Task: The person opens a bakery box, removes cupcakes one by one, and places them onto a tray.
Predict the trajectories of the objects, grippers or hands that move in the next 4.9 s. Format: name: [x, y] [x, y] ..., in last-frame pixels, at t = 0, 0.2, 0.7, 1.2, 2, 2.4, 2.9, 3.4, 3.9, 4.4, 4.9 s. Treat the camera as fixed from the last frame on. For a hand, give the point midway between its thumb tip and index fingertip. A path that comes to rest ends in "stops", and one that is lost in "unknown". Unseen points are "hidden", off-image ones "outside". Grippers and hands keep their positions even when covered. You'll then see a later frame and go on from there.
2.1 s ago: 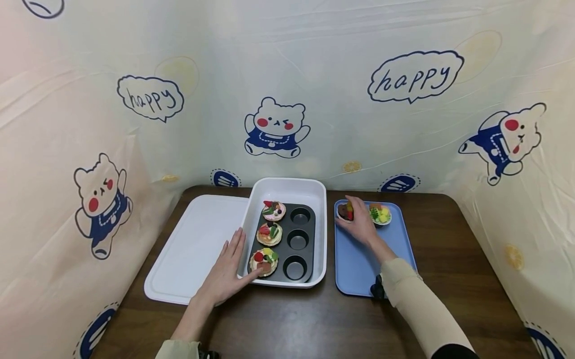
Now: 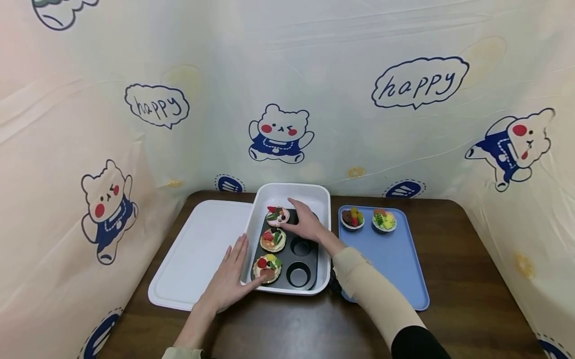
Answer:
pink frosted cupcake: [278, 216] [278, 216] [276, 216] [277, 216] [283, 210] [285, 212] [286, 214] [295, 202] [311, 204] [335, 213] [363, 226]
right hand: [276, 211] [273, 214] [267, 215] [268, 217] [274, 211] [277, 214] [278, 213] [287, 204] [305, 206] [327, 216] [357, 228]

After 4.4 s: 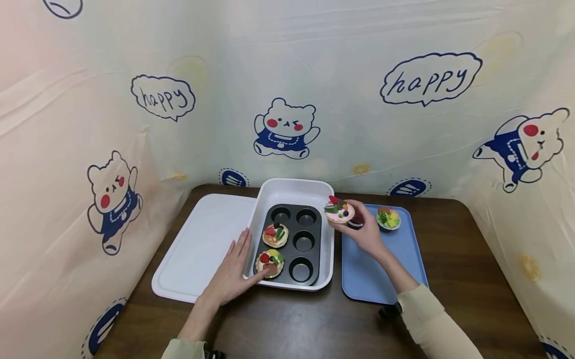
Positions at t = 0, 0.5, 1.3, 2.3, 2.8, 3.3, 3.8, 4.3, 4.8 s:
pink frosted cupcake: [340, 210] [368, 224] [392, 239] stops
right hand: [331, 213] [361, 226] [386, 241] [389, 245] [373, 233] [331, 230] [305, 231] [279, 229] [269, 236]

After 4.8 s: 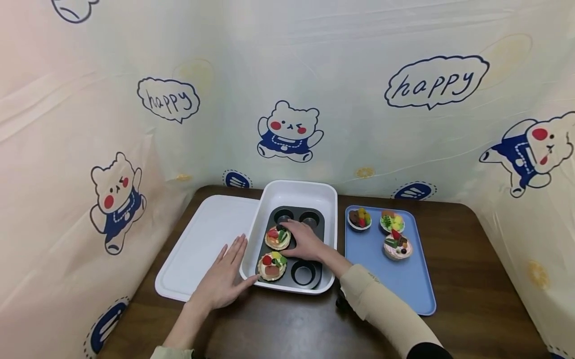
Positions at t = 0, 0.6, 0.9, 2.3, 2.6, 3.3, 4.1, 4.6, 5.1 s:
cream cupcake with berries and green sticks: [278, 237] [279, 237] [280, 233] [287, 223] [293, 216] [312, 216] [355, 228] [361, 239] [360, 239]
right hand: [271, 237] [271, 237] [271, 232] [279, 223] [285, 218] [305, 217] [342, 227] [350, 240] [348, 238]

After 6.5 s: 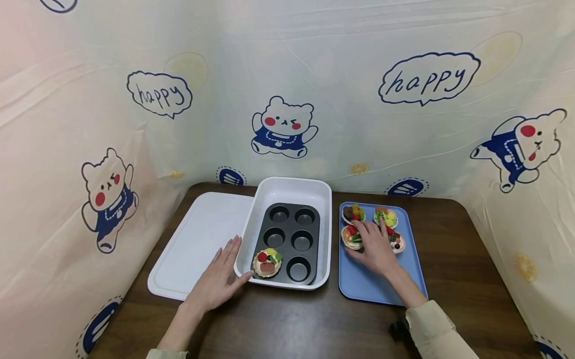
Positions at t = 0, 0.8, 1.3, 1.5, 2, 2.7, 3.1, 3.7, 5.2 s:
cream cupcake with yellow fruit and brown biscuit: [267, 262] [267, 262] [267, 262] [267, 262] [267, 262] [267, 262] [270, 262] [272, 253] [274, 243]
right hand: [341, 236] [308, 240] [283, 252] [278, 256] [264, 261] [257, 264] [259, 264] [260, 257] [263, 245]

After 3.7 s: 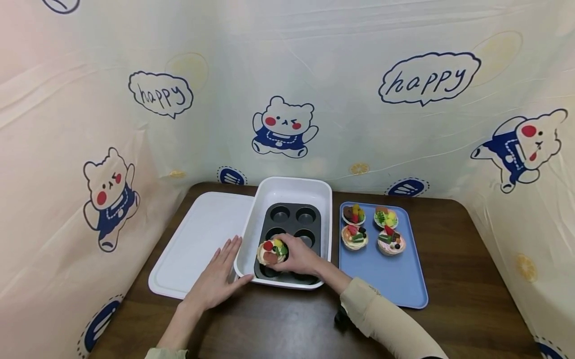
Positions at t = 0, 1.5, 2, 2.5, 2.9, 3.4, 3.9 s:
cream cupcake with yellow fruit and brown biscuit: [272, 252] [274, 242] [284, 230] [310, 234] [334, 246] [370, 257] hidden
right hand: [260, 257] [263, 245] [273, 232] [299, 234] [324, 246] [361, 257] unknown

